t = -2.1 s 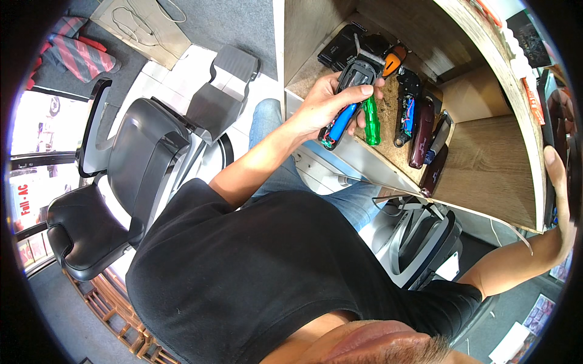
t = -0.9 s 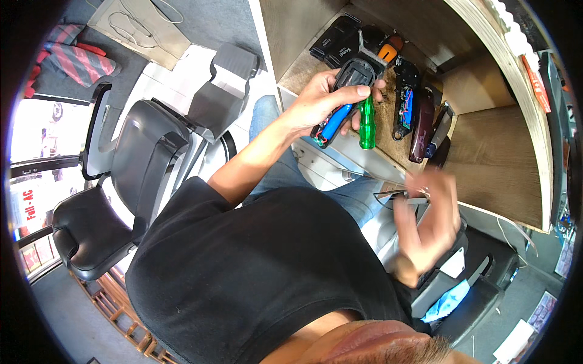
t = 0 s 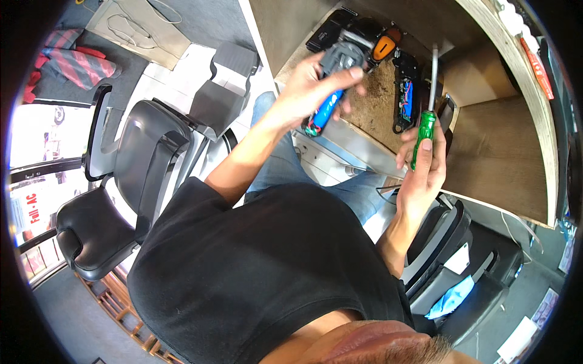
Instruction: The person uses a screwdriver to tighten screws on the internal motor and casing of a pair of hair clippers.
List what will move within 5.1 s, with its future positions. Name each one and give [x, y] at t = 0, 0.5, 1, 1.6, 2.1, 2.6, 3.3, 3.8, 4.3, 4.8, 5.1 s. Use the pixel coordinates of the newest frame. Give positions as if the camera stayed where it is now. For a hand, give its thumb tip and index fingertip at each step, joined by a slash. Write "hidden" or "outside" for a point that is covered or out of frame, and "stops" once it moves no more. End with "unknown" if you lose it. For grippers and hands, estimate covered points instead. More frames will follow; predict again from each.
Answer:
opened black hair clipper with blue battery: [334, 82] [330, 71] [332, 73] [330, 72] [330, 72] [329, 72] [336, 74] [342, 79] stops
green-handled screwdriver: [428, 114] [406, 119] [390, 99] [386, 94] [410, 82] [386, 90] [420, 88] [396, 87] [390, 84] [386, 76] [390, 78]
left hand: [359, 73]/[362, 67] [343, 57]/[348, 55] [348, 62]/[347, 64] [347, 60]/[345, 60] [345, 59]/[347, 57] [341, 58]/[350, 52] [346, 69]/[351, 58] [357, 77]/[356, 64] stops
right hand: [423, 136]/[427, 113] [388, 117]/[388, 115] [390, 101]/[394, 96] [384, 97]/[390, 96] [400, 85]/[401, 93] [386, 97]/[392, 103] [389, 72]/[389, 70] [370, 74]/[373, 70] [366, 72]/[372, 69] stops

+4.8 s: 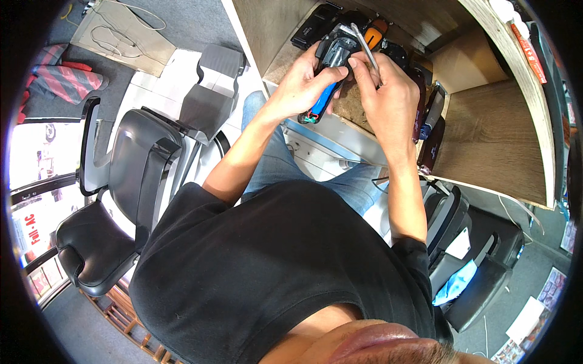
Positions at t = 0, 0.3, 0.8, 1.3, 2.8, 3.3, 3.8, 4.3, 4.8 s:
green-handled screwdriver: [375, 68] [380, 70] [411, 99] [342, 191] [401, 116] [406, 112] [410, 108] [415, 104] [415, 101]
left hand: [345, 70]/[345, 61] [346, 70]/[346, 60] [343, 67]/[343, 65] [349, 64]/[347, 62] [353, 70]/[349, 63] [353, 71]/[350, 62] [356, 75]/[349, 64] [351, 79]/[344, 68] [352, 78]/[344, 67]
right hand: [356, 62]/[362, 62] [356, 63]/[364, 64] [391, 94]/[396, 84] [336, 212]/[330, 176] [407, 135]/[408, 114] [414, 129]/[415, 107] [419, 126]/[434, 113] [426, 114]/[443, 105] [433, 121]/[442, 113]

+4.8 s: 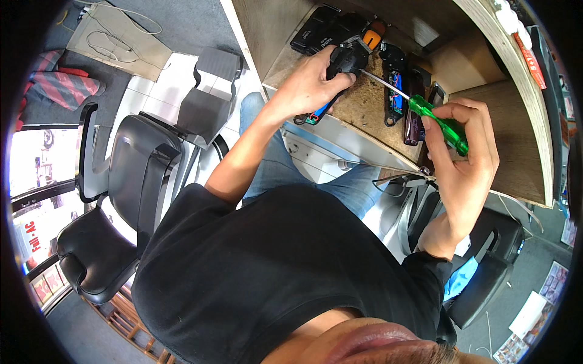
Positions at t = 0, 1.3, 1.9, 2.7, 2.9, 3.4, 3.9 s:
right hand: [433, 122]/[442, 115] [434, 129]/[450, 116] [441, 119]/[457, 106] [425, 121]/[447, 118] [419, 125]/[445, 110] [435, 120]/[458, 109] [433, 123]/[455, 115]

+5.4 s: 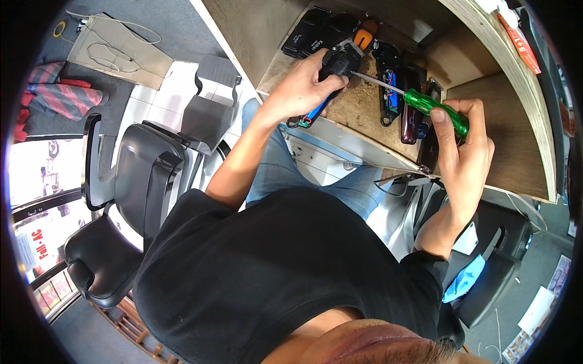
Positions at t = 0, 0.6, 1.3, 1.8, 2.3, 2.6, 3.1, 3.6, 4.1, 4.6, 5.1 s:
green-handled screwdriver: [410, 97] [406, 98] [407, 97] [406, 107] [429, 79] [388, 98] [370, 97] [365, 93] [363, 91] [363, 91] [408, 72]
left hand: [341, 81]/[339, 70] [341, 82]/[339, 71] [340, 82]/[339, 72] [345, 76]/[342, 67] [343, 72]/[343, 63] [343, 73]/[342, 61] [343, 76]/[340, 66] [344, 76]/[342, 64] [344, 77]/[341, 67] [342, 72]/[343, 65] [338, 68]/[341, 63]
right hand: [430, 112]/[450, 106] [426, 119]/[447, 115] [424, 114]/[449, 117] [421, 122]/[425, 133] [401, 87]/[409, 88] [382, 84]/[383, 78] [386, 99]/[378, 84] [380, 95]/[378, 86] [379, 94]/[375, 80] [376, 92]/[373, 80] [387, 70]/[391, 67]

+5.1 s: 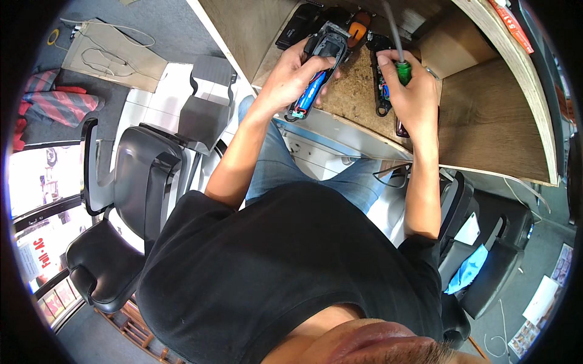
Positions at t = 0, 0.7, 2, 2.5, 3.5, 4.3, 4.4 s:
opened black hair clipper with blue battery: [317, 70] [301, 60] [302, 60] [304, 62] [318, 74] stops
green-handled screwdriver: [402, 62] [381, 71] [379, 70] [363, 63] [372, 57] [358, 67] [359, 67]
left hand: [332, 61]/[335, 56] [305, 43]/[312, 44] [307, 45]/[311, 42] [312, 47]/[311, 41] [337, 70]/[337, 62] [320, 56]/[338, 62] [321, 55]/[339, 61]
right hand: [381, 60]/[385, 58] [374, 69]/[375, 64] [375, 71]/[379, 67] [369, 73]/[374, 73] [342, 55]/[346, 45] [336, 68]/[342, 55] [337, 67]/[342, 55]

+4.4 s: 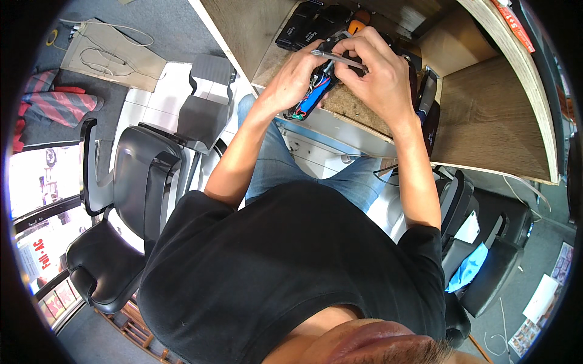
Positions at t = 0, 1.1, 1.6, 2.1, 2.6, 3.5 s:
green-handled screwdriver: [359, 66] [351, 57] [357, 56] [400, 56] [389, 58] [364, 52]
right hand: [338, 65]/[342, 53] [343, 60]/[347, 51] [341, 52]/[348, 45] [365, 39]/[363, 32] [351, 50]/[351, 44] [338, 57]/[342, 50]

